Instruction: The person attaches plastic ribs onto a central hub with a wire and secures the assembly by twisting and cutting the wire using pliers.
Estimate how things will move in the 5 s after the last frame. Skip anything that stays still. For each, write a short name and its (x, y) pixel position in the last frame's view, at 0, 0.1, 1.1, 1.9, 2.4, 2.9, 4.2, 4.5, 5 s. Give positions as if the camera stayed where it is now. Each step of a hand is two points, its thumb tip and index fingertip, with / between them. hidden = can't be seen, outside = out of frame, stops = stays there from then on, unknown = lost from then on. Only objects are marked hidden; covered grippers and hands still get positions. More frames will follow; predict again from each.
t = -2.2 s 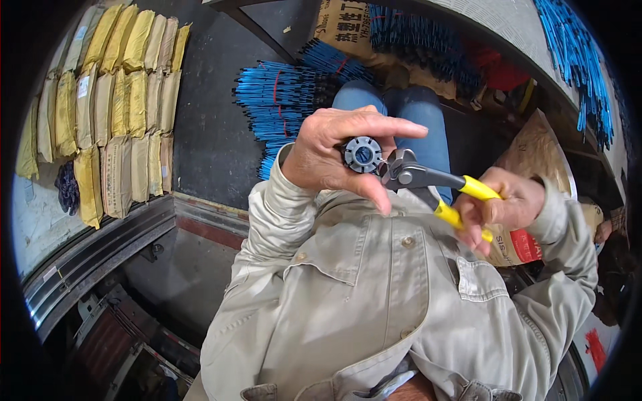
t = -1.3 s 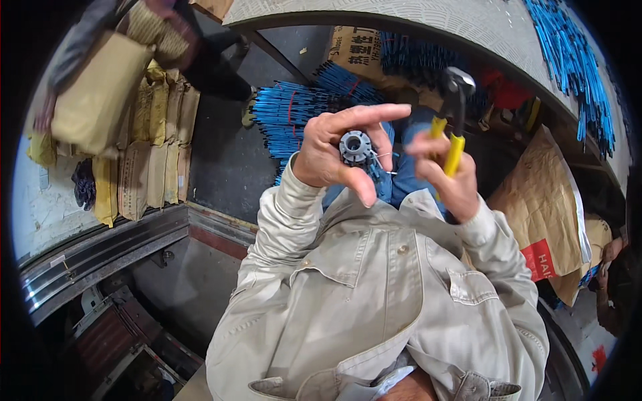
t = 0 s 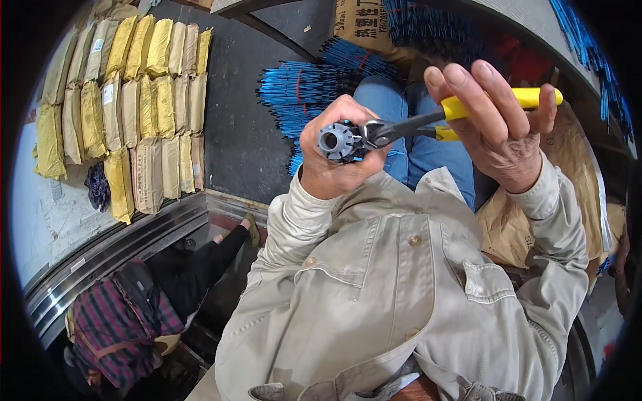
yellow-handled cutting pliers: (441, 117) (424, 115) (376, 176) (375, 236) (385, 236) (394, 196) (354, 221) (394, 241) (383, 344)
blue plastic rib assembly: (343, 145) (333, 142) (311, 166) (304, 190) (313, 209) (323, 190) (310, 206) (320, 222) (335, 302)
left hand: (386, 146)/(372, 131) (378, 142)/(363, 126) (349, 219)/(349, 135) (340, 245)/(346, 166) (346, 261)/(352, 187) (368, 232)/(354, 166) (329, 254)/(328, 166) (309, 268)/(336, 177) (335, 325)/(351, 289)
right hand: (441, 87)/(432, 83) (433, 82)/(424, 78) (446, 211)/(434, 151) (451, 244)/(443, 182) (456, 244)/(435, 203) (442, 208)/(447, 176) (382, 203)/(391, 193) (434, 236)/(447, 222) (424, 326)/(431, 317)

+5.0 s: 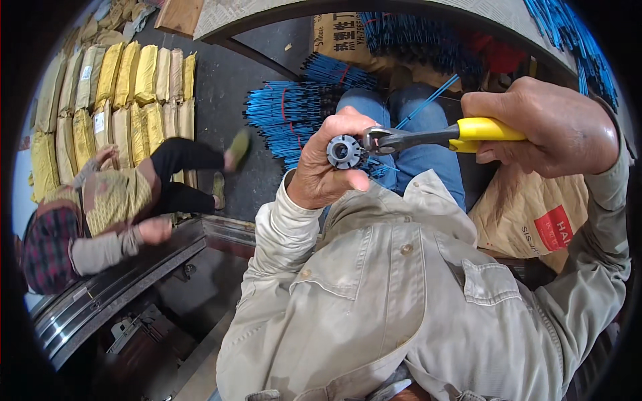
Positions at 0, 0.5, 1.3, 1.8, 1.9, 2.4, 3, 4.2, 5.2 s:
yellow-handled cutting pliers: (446, 136) (373, 197) (392, 165) (438, 3) (429, 4) (438, 7) stops
blue plastic rib assembly: (359, 157) (333, 201) (331, 185) (307, 176) (285, 170) (340, 143) (351, 188) (357, 215) (353, 189)
left hand: (365, 209)/(375, 132) (320, 232)/(335, 161) (324, 231)/(337, 155) (259, 177)/(282, 132) (220, 174)/(246, 133) (241, 136)/(257, 115) (296, 137)/(328, 131) (349, 208)/(352, 208) (355, 203)/(351, 189)
right hand: (486, 161)/(485, 137) (394, 217)/(399, 207) (423, 163)/(398, 140) (439, 26)/(452, 19) (434, 21)/(445, 10) (339, 149)/(321, 111) (337, 211)/(324, 190) (356, 220)/(360, 210) (361, 198)/(361, 165)

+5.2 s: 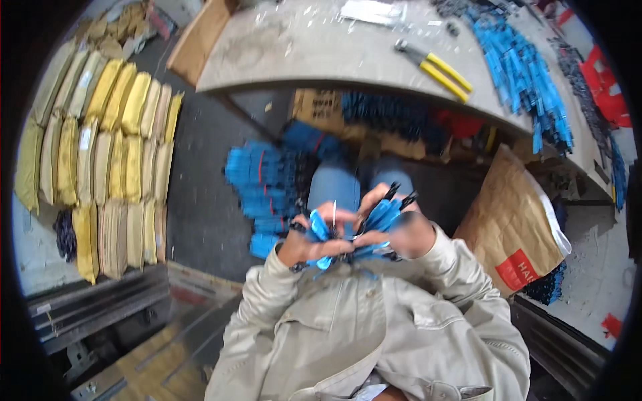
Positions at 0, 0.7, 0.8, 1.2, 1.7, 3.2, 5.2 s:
blue plastic rib assembly: (351, 236) (341, 200) (336, 193) (331, 192) (343, 195) (368, 253) (387, 174)
gray slotted tubular hub: hidden hidden hidden hidden (348, 142) (368, 239) (391, 165)
left hand: (352, 250)/(348, 237) (331, 212)/(341, 191) (330, 206)/(340, 188) (327, 203)/(338, 188) (334, 207)/(347, 193) (360, 256)/(352, 238) (373, 182)/(369, 173)
right hand: (358, 244)/(361, 212) outside outside outside (379, 101)/(354, 94) (379, 233)/(371, 229) (401, 177)/(391, 152)

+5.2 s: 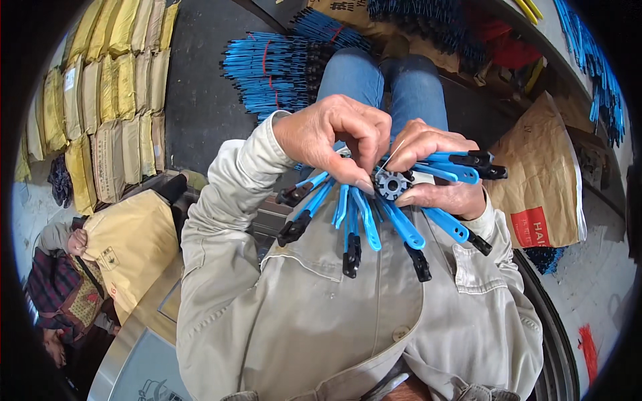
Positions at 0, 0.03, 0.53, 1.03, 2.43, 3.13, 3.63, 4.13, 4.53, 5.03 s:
yellow-handled cutting pliers: (528, 9) (528, 9) (528, 9) (528, 9) (528, 9) (528, 9) (528, 9) (528, 9) outside hidden
blue plastic rib assembly: (381, 195) (381, 192) (392, 79) (385, 104) (392, 25) (353, 58) (352, 58) (367, 73) (365, 63) (351, 45)
gray slotted tubular hub: (391, 183) (391, 180) (395, 73) (374, 107) hidden (355, 53) (351, 58) (359, 73) (359, 69) (343, 50)
left hand: (361, 197)/(360, 180) (361, 195)/(360, 175) (370, 90)/(359, 75) (358, 106)/(360, 98) (383, 47)/(385, 25) (352, 66)/(366, 50) (373, 78)/(360, 56) (390, 86)/(377, 64) (381, 78)/(374, 62) (371, 72)/(368, 50)
right hand: (397, 209)/(396, 169) (397, 205)/(396, 164) (415, 81)/(407, 39) (396, 119)/(374, 86) (388, 43)/(404, 24) (394, 79)/(381, 78) (365, 80)/(375, 80) (374, 86)/(383, 89) unknown

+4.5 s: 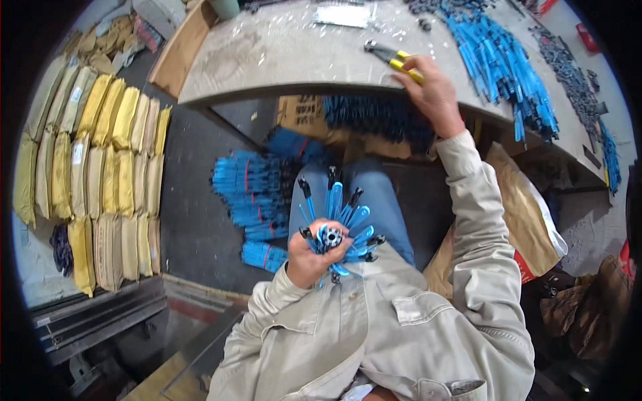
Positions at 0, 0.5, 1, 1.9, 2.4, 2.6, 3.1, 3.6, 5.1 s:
yellow-handled cutting pliers: (395, 60) (418, 58) (367, 238) (373, 371) (357, 351) (356, 345) (367, 367) (366, 332) (364, 331)
blue plastic rib assembly: (336, 233) (326, 219) (334, 259) (343, 361) (330, 330) (328, 326) (335, 344) (330, 328) (333, 319)
gray slotted tubular hub: (332, 238) (321, 223) (326, 259) (339, 360) (323, 329) (321, 325) (330, 342) (322, 328) (326, 321)
left hand: (347, 242)/(342, 232) (340, 238)/(338, 221) (349, 274)/(345, 247) (350, 366)/(348, 359) (335, 336)/(339, 322) (332, 334)/(336, 318) (346, 362)/(355, 330) (347, 352)/(345, 314) (351, 342)/(349, 315)
right hand: (400, 75)/(407, 70) (416, 68)/(427, 64) (391, 226)/(377, 212) (401, 341)/(397, 341) (380, 311)/(361, 312) (380, 312)/(370, 312) (396, 368)/(397, 343) (399, 317)/(385, 307) (387, 333)/(378, 315)

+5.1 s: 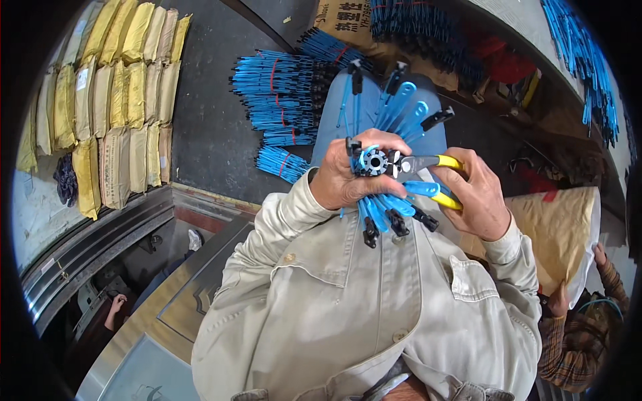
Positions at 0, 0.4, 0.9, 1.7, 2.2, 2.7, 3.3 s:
yellow-handled cutting pliers: (426, 172) (414, 153) (441, 162) (492, 49) (507, 8) stops
blue plastic rib assembly: (383, 160) (379, 144) (381, 144) (373, 128) (356, 97) (435, 51) (437, 65)
gray slotted tubular hub: (374, 162) (370, 149) (372, 149) (368, 120) hidden hidden hidden
left hand: (403, 197)/(405, 155) (403, 182)/(390, 140) (399, 185)/(394, 143) (381, 142)/(379, 124) (350, 104)/(346, 74) (362, 78)/(213, 9) (458, 130)/(388, 36)
right hand: (439, 205)/(433, 170) (417, 175)/(426, 156) (456, 187)/(468, 168) (482, 88)/(503, 77) (408, 132)/(409, 62) (393, 151)/(401, 98) (423, 155)/(428, 138)

